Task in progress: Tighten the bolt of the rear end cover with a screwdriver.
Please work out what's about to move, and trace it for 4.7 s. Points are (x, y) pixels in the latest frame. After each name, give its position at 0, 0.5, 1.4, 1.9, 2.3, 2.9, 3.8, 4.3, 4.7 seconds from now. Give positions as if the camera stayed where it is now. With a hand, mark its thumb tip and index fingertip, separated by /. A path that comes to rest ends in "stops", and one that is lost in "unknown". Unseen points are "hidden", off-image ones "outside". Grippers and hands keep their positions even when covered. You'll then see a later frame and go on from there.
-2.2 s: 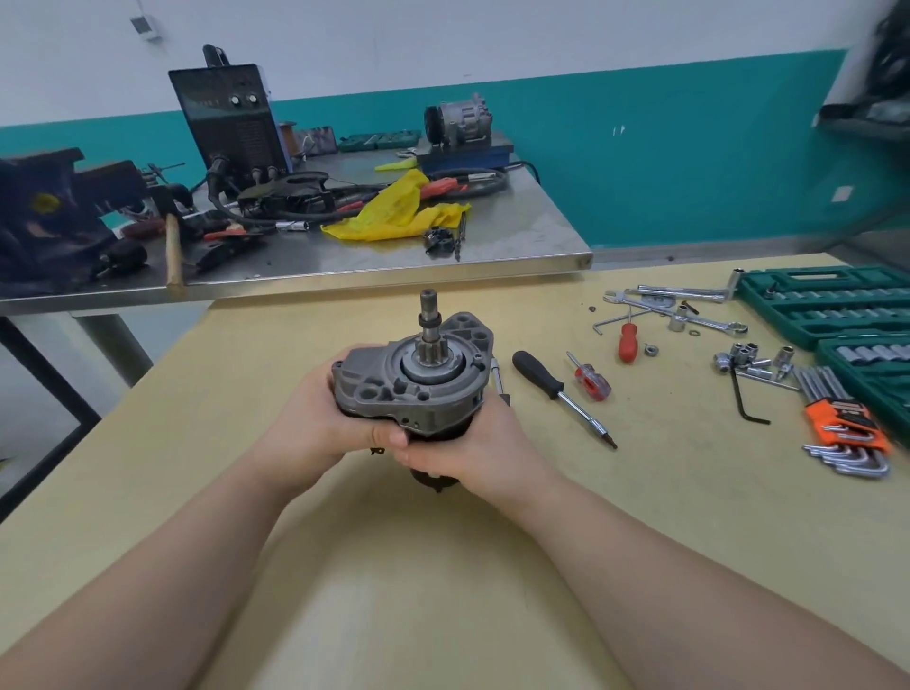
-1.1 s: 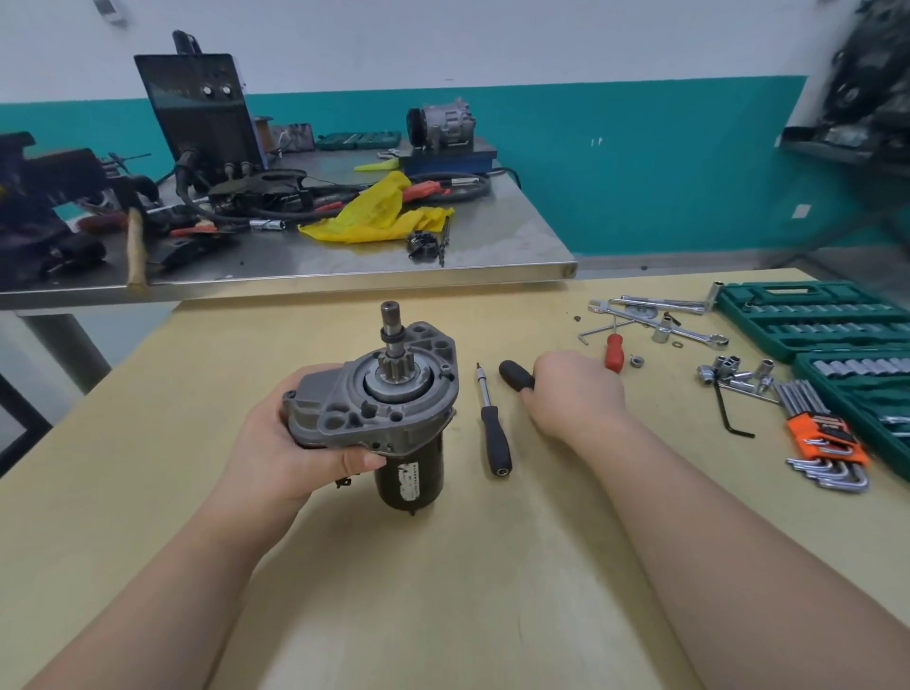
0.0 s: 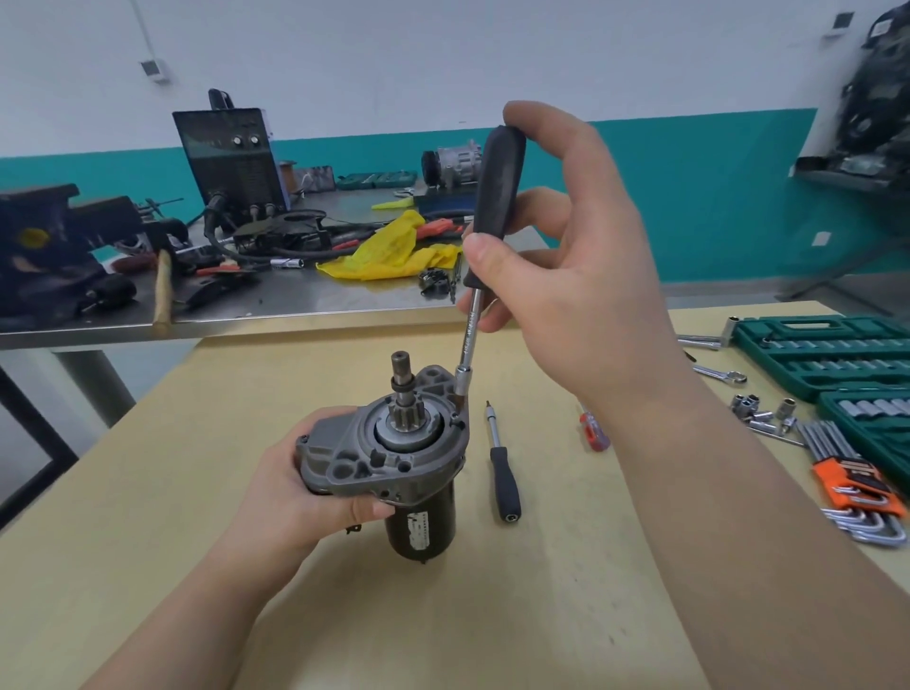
black-handled screwdriver: (481, 270) (470, 278) (491, 277) (482, 282) (481, 281) (481, 280) (486, 283) stops
right hand: (478, 236)/(508, 128) (467, 246)/(493, 126) (493, 204)/(504, 139) (513, 195)/(496, 137) (515, 191)/(498, 137) (515, 198)/(505, 137) (512, 202)/(512, 140) (500, 202)/(506, 139) (511, 204)/(517, 146)

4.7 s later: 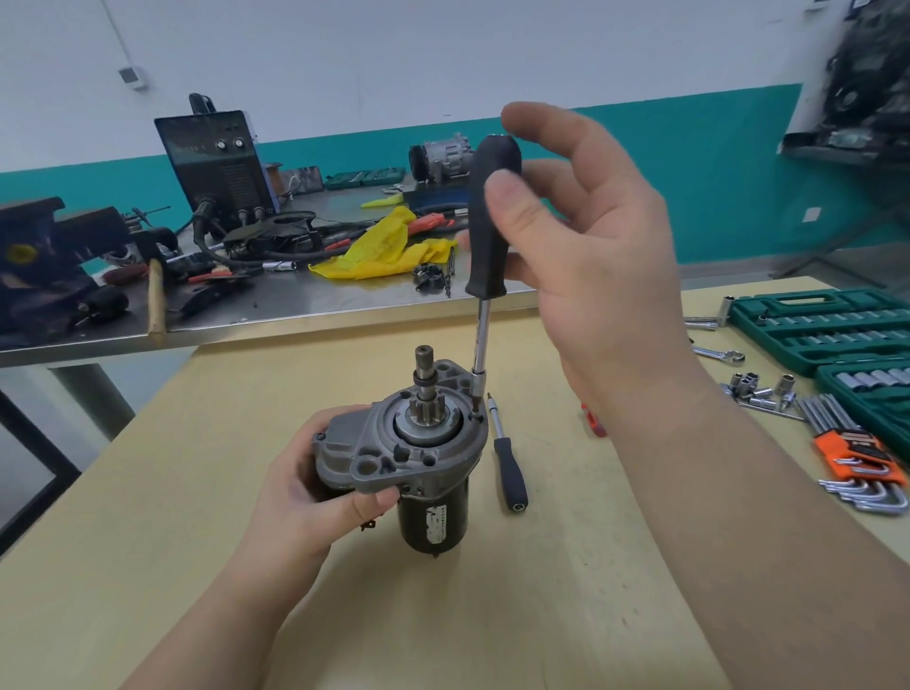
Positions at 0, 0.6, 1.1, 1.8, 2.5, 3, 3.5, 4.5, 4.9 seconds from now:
right hand: (502, 191)/(505, 132) (496, 186)/(491, 131) (524, 182)/(496, 132) (497, 186)/(495, 122) (506, 189)/(494, 125) (487, 194)/(502, 125) (500, 187)/(497, 129) stops

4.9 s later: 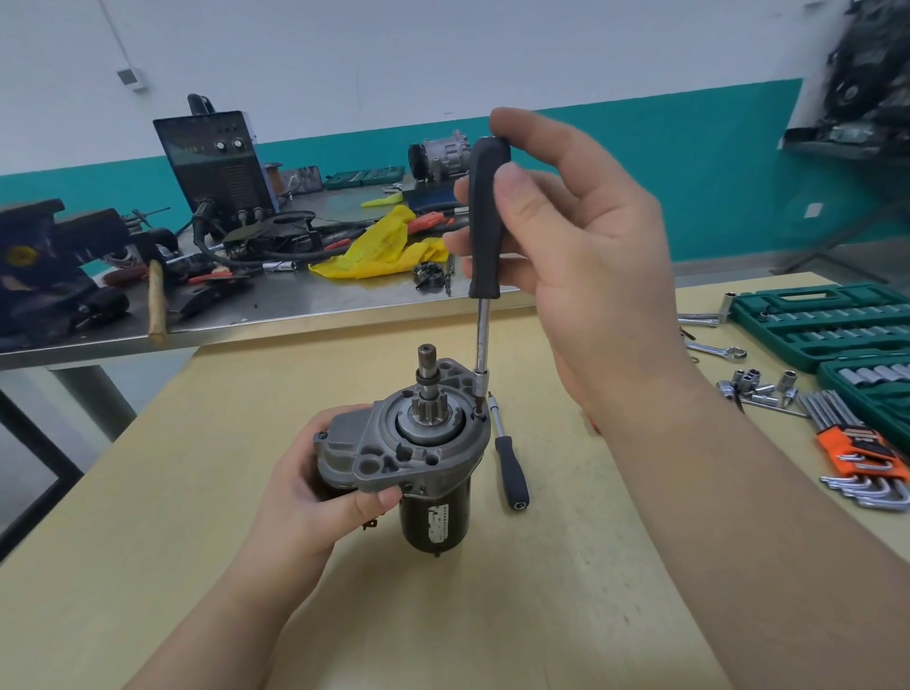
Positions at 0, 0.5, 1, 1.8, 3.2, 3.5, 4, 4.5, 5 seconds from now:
right hand: (504, 183)/(493, 134) (489, 192)/(492, 133) (487, 192)/(494, 132) (475, 190)/(491, 122) (517, 173)/(489, 136) (479, 188)/(486, 130) (490, 181)/(487, 142) (514, 184)/(486, 146) (485, 195)/(489, 140)

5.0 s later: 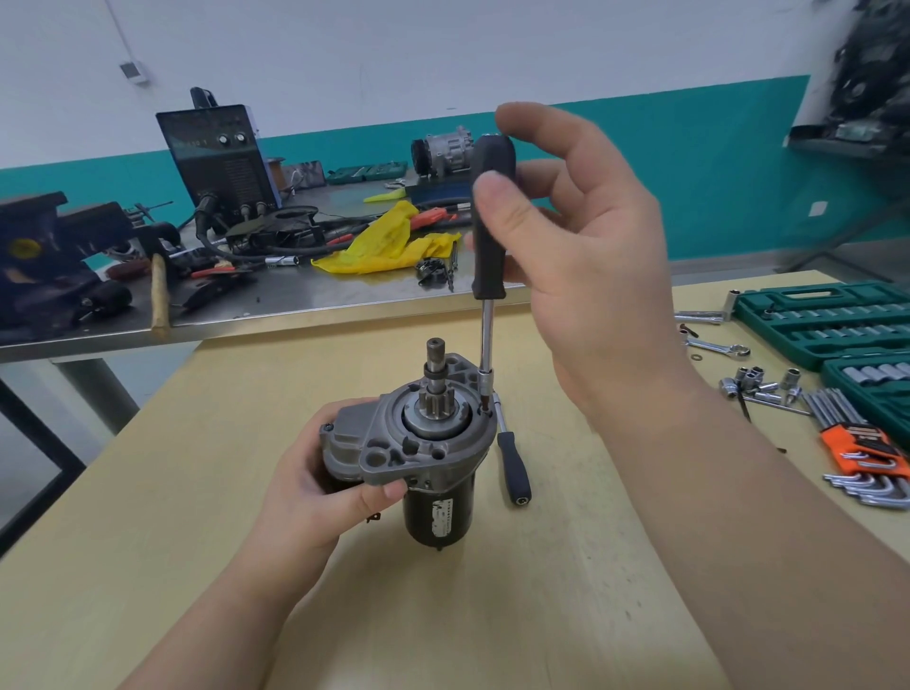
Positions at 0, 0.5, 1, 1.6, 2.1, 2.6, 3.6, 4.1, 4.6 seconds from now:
black-handled screwdriver: (489, 276) (494, 275) (492, 275) (489, 276) (494, 277) (493, 276) (463, 286) (491, 276) (499, 279)
right hand: (492, 187)/(497, 131) (484, 186)/(499, 129) (509, 176)/(493, 135) (488, 187)/(494, 127) (496, 180)/(496, 129) (514, 178)/(494, 136) (461, 220)/(464, 120) (506, 187)/(492, 126) (503, 176)/(502, 137)

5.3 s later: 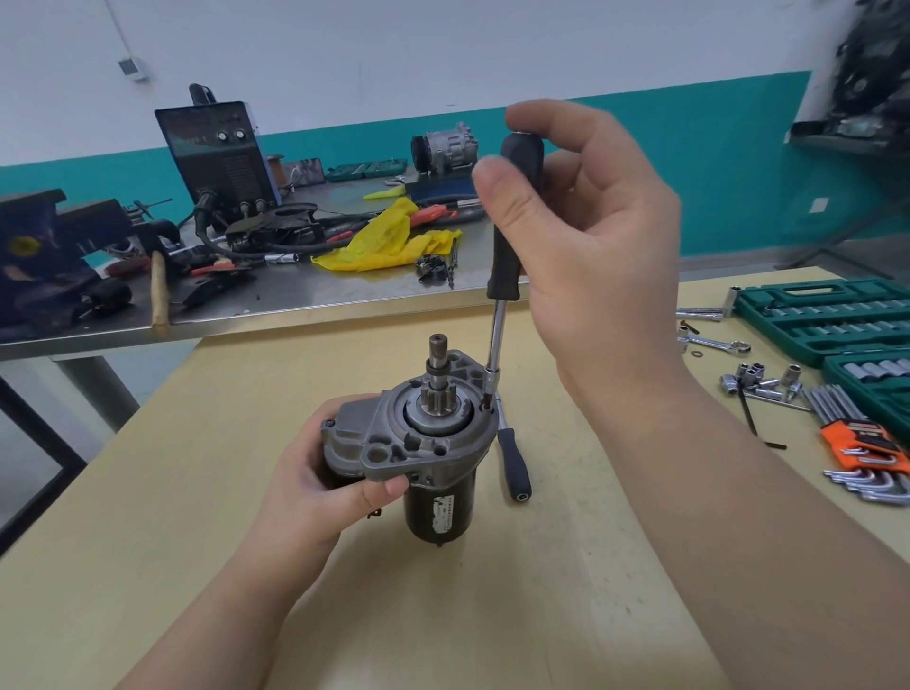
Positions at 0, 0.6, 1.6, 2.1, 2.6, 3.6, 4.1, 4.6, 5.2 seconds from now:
black-handled screwdriver: (505, 276) (496, 274) (501, 280) (488, 281) (514, 282) (479, 288) (490, 276) (499, 279) (502, 278)
left hand: (404, 474)/(383, 404) (402, 472)/(382, 402) (406, 473)/(386, 402) (407, 474)/(388, 403) (407, 474)/(390, 414) (398, 475)/(382, 424) stops
right hand: (493, 168)/(509, 130) (489, 186)/(488, 133) (472, 185)/(502, 127) (476, 194)/(482, 135) (487, 173)/(539, 147) (481, 224)/(469, 150) (496, 184)/(498, 144) (478, 184)/(511, 150) (476, 188)/(515, 141)

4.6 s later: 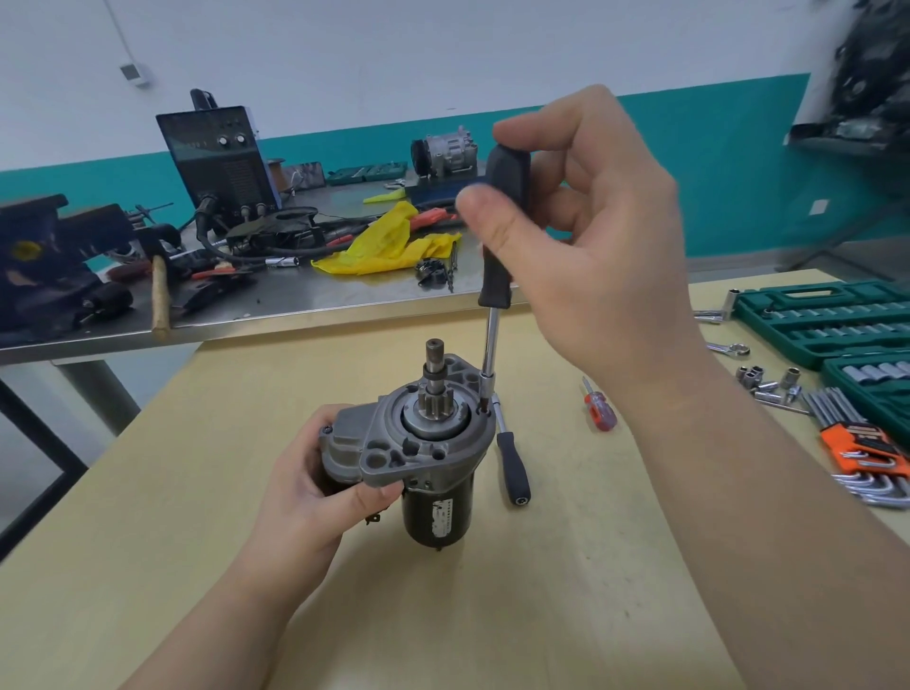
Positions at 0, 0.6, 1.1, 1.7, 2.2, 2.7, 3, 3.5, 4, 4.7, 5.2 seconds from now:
right hand: (475, 191)/(507, 157) (474, 195)/(511, 148) (477, 189)/(527, 156) (483, 196)/(526, 157) (457, 216)/(511, 159) (480, 220)/(495, 158) (463, 201)/(496, 155) (448, 228)/(471, 158) (478, 217)/(489, 152) (468, 214)/(517, 163) (460, 216)/(515, 162)

